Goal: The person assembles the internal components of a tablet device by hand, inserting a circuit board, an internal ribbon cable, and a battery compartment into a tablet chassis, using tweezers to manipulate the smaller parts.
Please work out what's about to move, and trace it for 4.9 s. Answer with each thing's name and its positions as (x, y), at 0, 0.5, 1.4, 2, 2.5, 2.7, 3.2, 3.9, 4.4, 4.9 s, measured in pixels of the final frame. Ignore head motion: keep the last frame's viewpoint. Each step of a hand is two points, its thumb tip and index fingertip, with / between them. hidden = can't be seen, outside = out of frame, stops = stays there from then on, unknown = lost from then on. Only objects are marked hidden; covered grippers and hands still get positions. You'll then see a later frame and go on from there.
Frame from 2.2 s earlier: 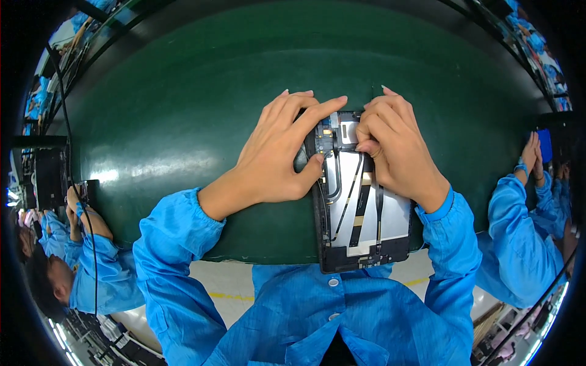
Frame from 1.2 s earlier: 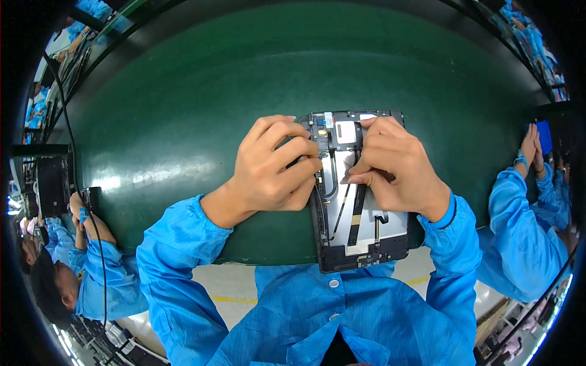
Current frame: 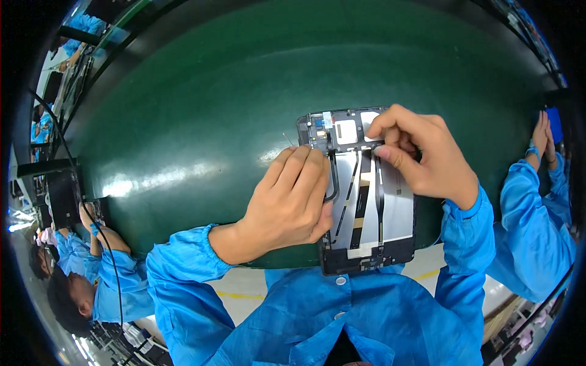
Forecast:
open black tablet chassis: (360, 190) (363, 192) (366, 194) (366, 190) (368, 185) (369, 186) (373, 183) (371, 186) (360, 184) (364, 189)
thin black antenna cable: (357, 149) (368, 144) (389, 144) (387, 147) (386, 148) (388, 150) (390, 145) (394, 146) (387, 148) hidden
left hand: (327, 204)/(323, 160) (317, 174)/(334, 156) (375, 189)/(392, 150) (374, 183)/(391, 156) (369, 184)/(383, 155) (368, 187)/(381, 157) (377, 195)/(382, 151) (376, 188)/(386, 153) (378, 183)/(387, 150) (372, 182)/(384, 153)
right hand: (380, 153)/(377, 138) (394, 142)/(396, 132) (396, 144)/(387, 123) (398, 146)/(386, 129) (397, 147)/(383, 123) (397, 149)/(382, 123) (392, 128)/(383, 105) (390, 121)/(379, 89) (393, 145)/(362, 89) (392, 151)/(361, 87)

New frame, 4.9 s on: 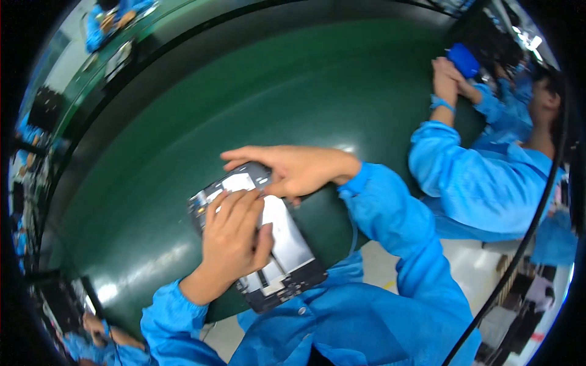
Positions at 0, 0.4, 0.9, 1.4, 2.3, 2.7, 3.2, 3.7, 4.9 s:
thin black antenna cable: hidden hidden hidden hidden hidden (266, 190) (263, 192) (263, 192) (246, 199)
left hand: (265, 227)/(261, 200) (260, 225)/(259, 200) (261, 226)/(259, 199) (259, 222)/(259, 199) (254, 224)/(254, 196) (266, 224)/(259, 196) (269, 225)/(260, 197) (271, 229)/(260, 199) (198, 217)/(187, 198)
right hand: (271, 194)/(226, 155) (264, 193)/(225, 152) (267, 194)/(231, 173) (268, 191)/(238, 185) (249, 181)/(229, 175) (264, 178)/(238, 173) (271, 191)/(232, 174) (272, 193)/(234, 179) (268, 171)/(241, 161)

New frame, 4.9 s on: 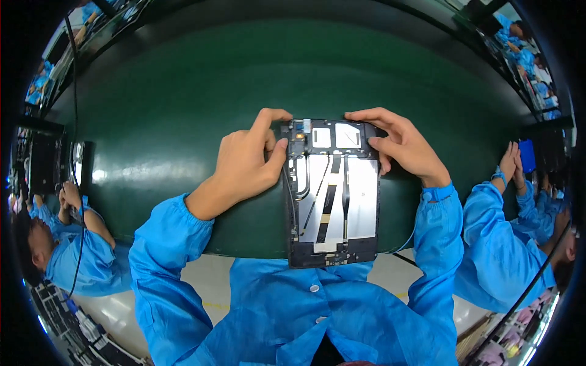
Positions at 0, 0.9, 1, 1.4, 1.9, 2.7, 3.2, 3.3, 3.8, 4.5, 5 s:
thin gray antenna cable: (290, 192) hidden hidden hidden (327, 181) (325, 180) (332, 184) (333, 183) (333, 182) (296, 164) (294, 164)
left hand: (281, 140)/(282, 117) (289, 162)/(295, 117) (297, 173)/(308, 154) (300, 214)/(308, 211) (276, 239)/(290, 228) (269, 232)/(283, 220) (269, 213)/(283, 201) (273, 211)/(283, 200) (277, 208)/(286, 198) (279, 194)/(289, 183) (274, 192)/(292, 176)
right hand: (373, 142)/(352, 117) (370, 135)/(363, 117) (348, 168)/(343, 146) (320, 209)/(318, 205) (318, 199)/(315, 192) (314, 201)/(310, 191) (316, 194)/(313, 182) (317, 192)/(312, 181) (316, 190)/(311, 179) (308, 169)/(304, 160) (306, 166)/(305, 158)

